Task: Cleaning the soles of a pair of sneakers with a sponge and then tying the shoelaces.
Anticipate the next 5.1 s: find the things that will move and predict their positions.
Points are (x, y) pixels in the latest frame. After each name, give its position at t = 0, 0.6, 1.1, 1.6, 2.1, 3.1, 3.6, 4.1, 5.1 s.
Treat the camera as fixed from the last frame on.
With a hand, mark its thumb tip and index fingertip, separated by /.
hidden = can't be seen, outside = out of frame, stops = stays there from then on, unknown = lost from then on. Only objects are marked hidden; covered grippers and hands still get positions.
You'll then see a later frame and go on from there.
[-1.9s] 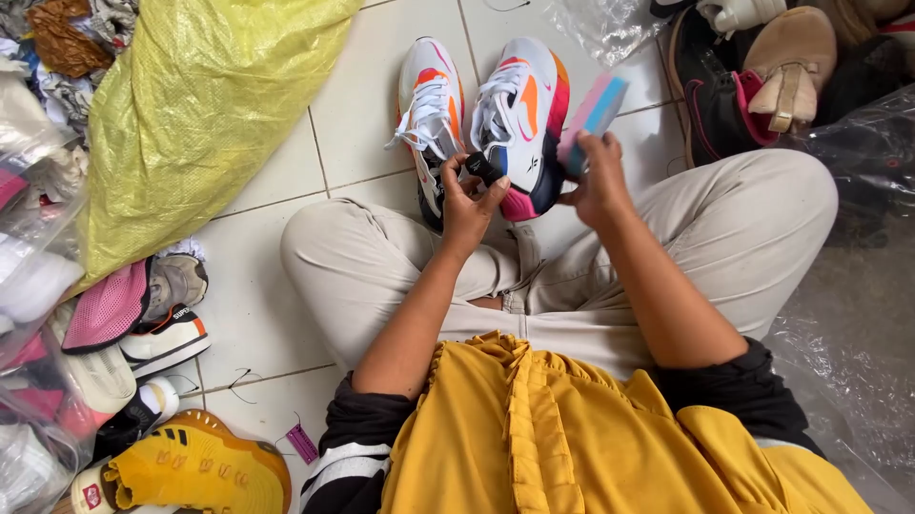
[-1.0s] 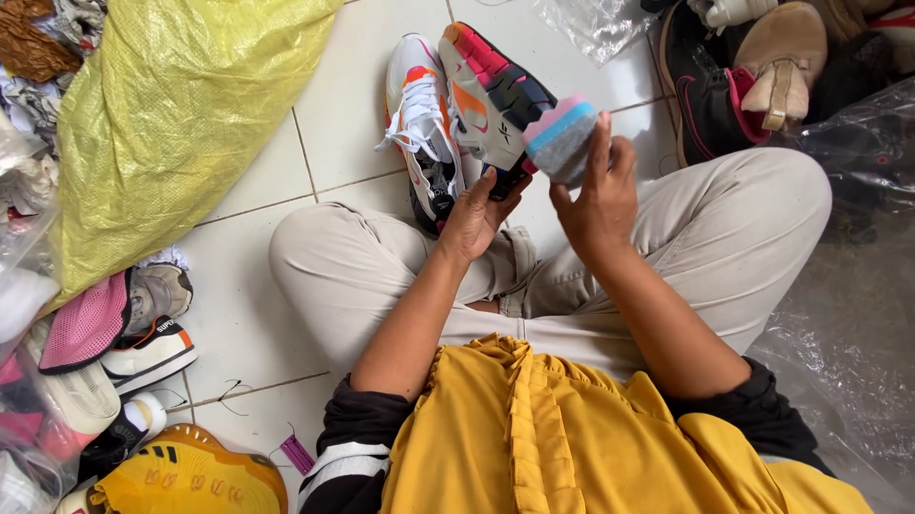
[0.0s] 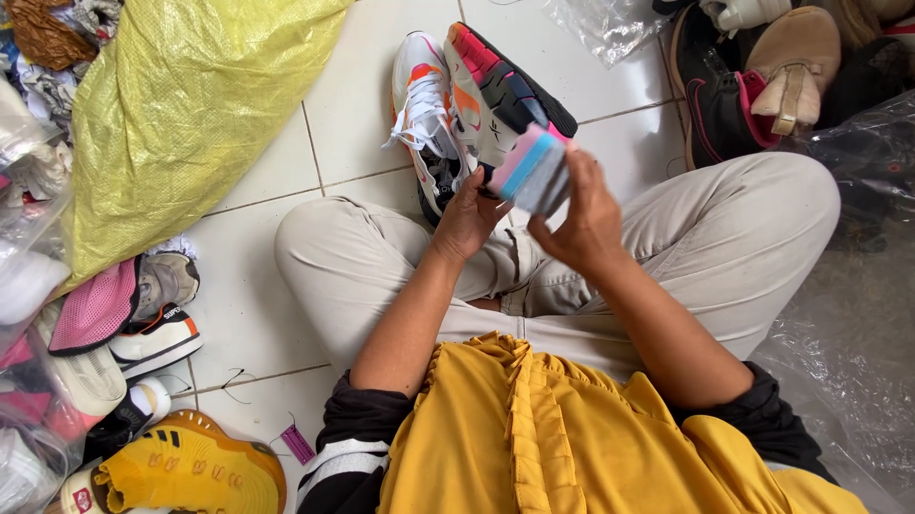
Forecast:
white sneaker with orange and pink accents: (503, 100) (515, 103) (513, 94) (527, 122) (527, 122) (527, 123) (537, 117) (521, 137) (532, 153)
white sneaker with orange and pink accents: (427, 126) (427, 126) (427, 126) (421, 119) (421, 116) (417, 60) stops
pink, blue and gray sponge: (532, 170) (509, 202) (542, 165) (585, 153) (591, 147) (604, 127) (584, 146) (559, 182) (508, 156)
left hand: (481, 165)/(498, 167) (499, 180)/(509, 185) (485, 170)/(472, 176) (398, 142)/(378, 119) (381, 135)/(383, 138) (488, 198)/(473, 216) (487, 172)/(493, 195) (460, 166)/(421, 160) (426, 165)/(439, 169)
right hand: (541, 208)/(568, 151) (524, 251)/(534, 175) (535, 210)/(575, 148) (565, 171)/(599, 175) (570, 161)/(601, 172) (584, 138)/(614, 153) (566, 159)/(599, 164) (542, 201)/(567, 196) (495, 195)/(531, 145)

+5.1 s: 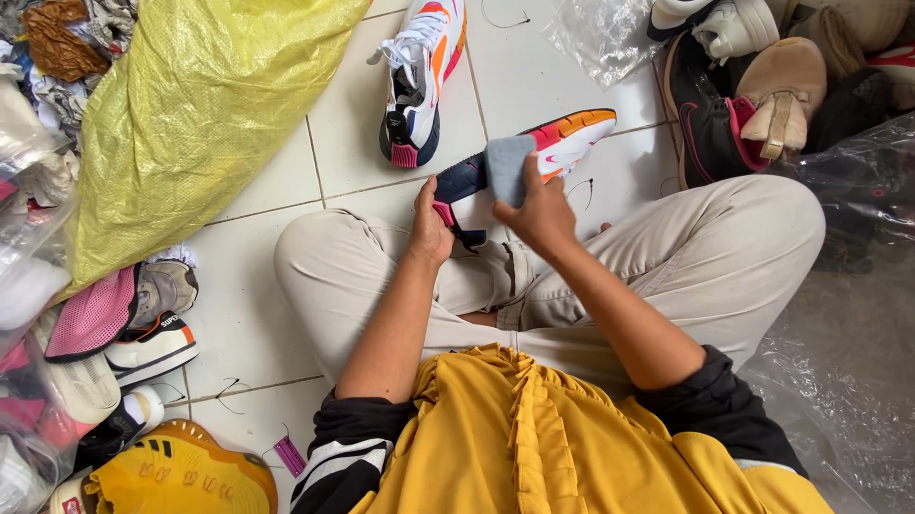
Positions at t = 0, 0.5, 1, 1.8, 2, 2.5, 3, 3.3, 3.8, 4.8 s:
white sneaker with orange and pink accents: (532, 166) (522, 159) (508, 159) (512, 146) (496, 158) (478, 130) stops
pink, blue and gray sponge: (509, 168) (490, 207) (582, 109) (502, 147) (553, 78) (531, 112) (513, 165) (501, 213) (553, 125) (494, 239)
left hand: (429, 174)/(441, 179) (431, 179)/(444, 206) (419, 169)/(447, 195) (416, 179)/(454, 192) (413, 190)/(450, 191) (416, 207)/(458, 217) (438, 213)/(478, 236) (443, 208)/(481, 230) (441, 214)/(478, 234) (445, 213)/(465, 231)
right hand: (495, 206)/(531, 158) (507, 227)/(507, 201) (564, 141)/(598, 105) (519, 173)/(522, 142) (554, 107)/(576, 65) (530, 130)/(545, 110) (514, 178)/(523, 167) (504, 229)/(509, 219) (557, 136)/(562, 123) (513, 250)/(506, 223)

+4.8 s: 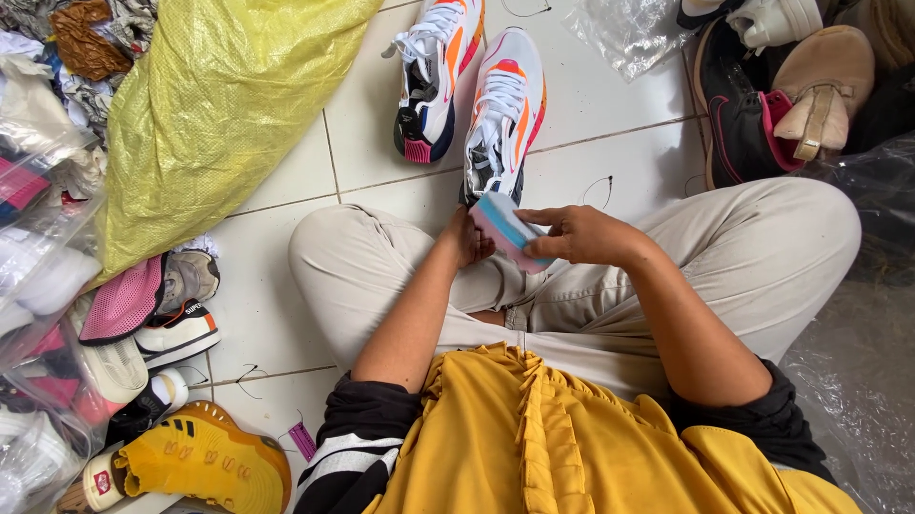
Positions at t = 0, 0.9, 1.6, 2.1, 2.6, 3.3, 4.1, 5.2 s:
white sneaker with orange and pink accents: (503, 121) (505, 124) (491, 116) (510, 135) (519, 124) (517, 124) (555, 128) (551, 140)
white sneaker with orange and pink accents: (437, 71) (437, 71) (437, 71) (437, 71) (437, 71) (437, 71) (437, 71) (445, 127)
pink, blue and gray sponge: (510, 231) (580, 129) (518, 214) (567, 116) (522, 196) (537, 176) (582, 135) (560, 118)
left hand: (465, 203)/(485, 221) (485, 217)/(464, 192) (478, 184)/(459, 167) (510, 194)/(487, 179) (494, 194)/(479, 184) (496, 187)/(480, 179) (560, 231)/(519, 183) (409, 146)/(386, 137)
right hand: (529, 244)/(524, 215) (561, 151)/(607, 134) (530, 232)/(526, 207) (560, 132)/(586, 107) (523, 227)/(536, 185) (532, 210)/(552, 170) (572, 172)/(611, 141) (553, 147)/(597, 105)

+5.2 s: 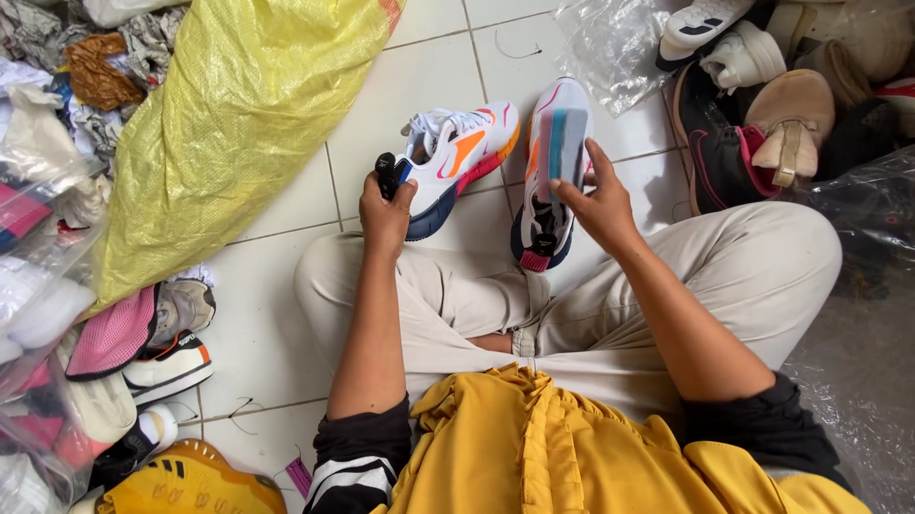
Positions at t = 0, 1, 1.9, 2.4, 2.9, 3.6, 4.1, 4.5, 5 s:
white sneaker with orange and pink accents: (450, 160) (442, 151) (437, 140) (446, 141) (455, 150) (459, 137) (457, 154) (456, 141) (455, 148)
pink, blue and gray sponge: (562, 151) (418, 202) (501, 95) (483, 147) (522, 86) (439, 213) (511, 85) (448, 155) (526, 75)
left hand: (414, 178)/(391, 169) (389, 175)/(381, 175) (452, 207)/(444, 168) (476, 217)/(480, 191) (482, 210)/(490, 201) (478, 219)/(488, 212) (483, 216)/(490, 204) (479, 219)/(489, 211) (475, 235)/(471, 194)
right hand: (556, 178)/(595, 140) (419, 238)/(423, 195) (512, 108)/(514, 84) (509, 165)/(488, 136) (533, 98)/(534, 74) (477, 220)/(433, 205) (520, 94)/(520, 73) (471, 175)/(459, 149) (529, 90)/(539, 65)

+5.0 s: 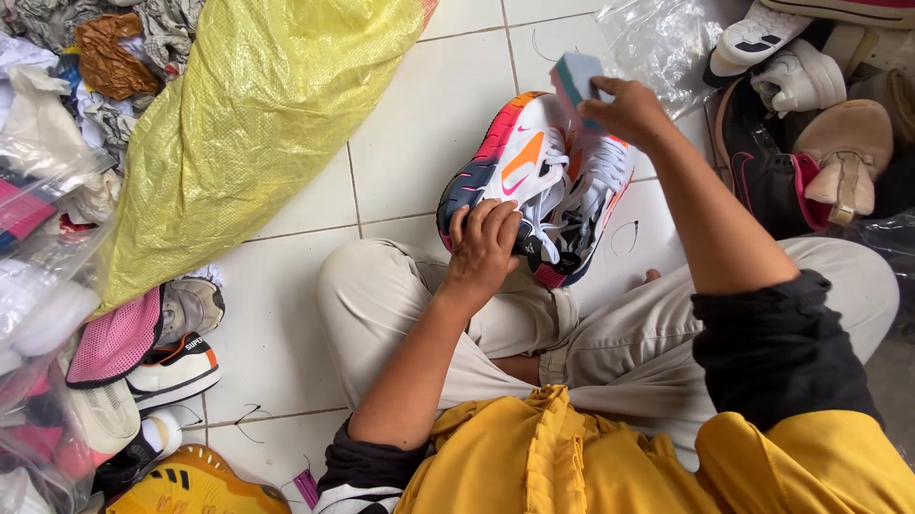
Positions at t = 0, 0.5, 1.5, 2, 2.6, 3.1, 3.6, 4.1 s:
white sneaker with orange and pink accents: (506, 168) (496, 167) (485, 145) (477, 143) (503, 155) (500, 157) (496, 150) (489, 149)
pink, blue and gray sponge: (580, 90) (528, 129) (511, 173) (487, 243) (512, 253) (545, 271) (508, 240) (553, 263)
left hand: (513, 256)/(517, 216) (497, 247)/(499, 211) (451, 192)/(432, 187) (442, 184)/(441, 185) (482, 189)/(467, 212) (482, 184)/(475, 202) (467, 177)/(459, 194) (450, 172)/(451, 190)
right hand: (584, 107)/(594, 79) (552, 156)/(531, 128) (508, 198)/(523, 160) (501, 290)/(490, 244) (537, 279)/(511, 246) (570, 300)/(541, 266) (526, 276)/(506, 235) (566, 305)/(554, 255)

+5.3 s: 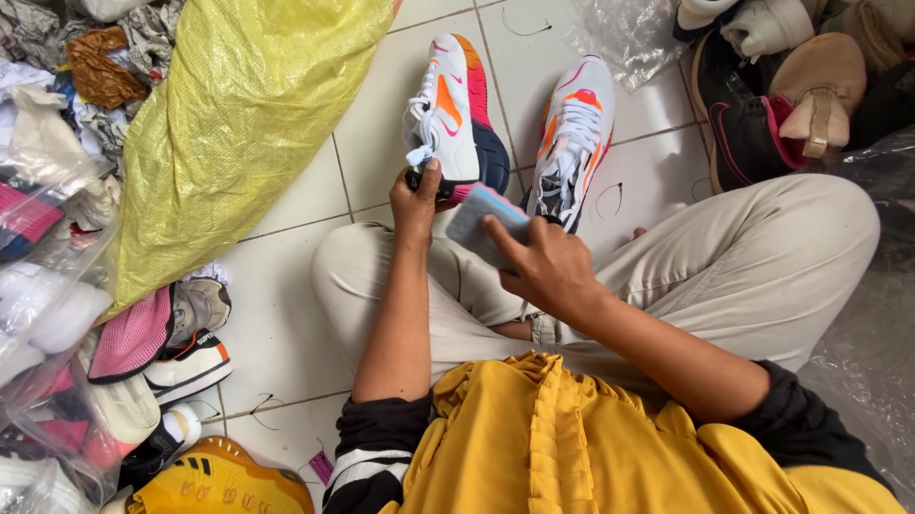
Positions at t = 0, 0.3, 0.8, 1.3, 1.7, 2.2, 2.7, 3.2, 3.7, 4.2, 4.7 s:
white sneaker with orange and pink accents: (456, 120) (459, 119) (479, 139) (486, 147) (486, 153) (480, 154) stops
pink, blue and gray sponge: (488, 226) (494, 221) (601, 169) (659, 166) (675, 177) stops
clear plastic bag: (886, 236) (886, 236) (886, 236) (886, 236) outside outside (616, 123) (492, 133) (513, 116) (528, 107) (518, 117)
left hand: (430, 153)/(428, 173) (454, 164)/(443, 183) (482, 196)/(459, 194) (487, 217)/(464, 210) (491, 219)/(469, 207) (485, 218)/(448, 175) (541, 224)/(543, 206) (431, 180)/(426, 180) (433, 188)/(446, 183) (440, 209)/(424, 180) (487, 216)/(471, 189)
right hand: (507, 267)/(487, 217) (519, 254)/(494, 213) (612, 219)/(619, 156) (672, 161)/(687, 149) (864, 257)/outside outside (551, 61)/(591, 43) (579, 170)/(608, 162) (612, 145)/(620, 150) (631, 132)/(630, 144) (595, 154)/(607, 141)

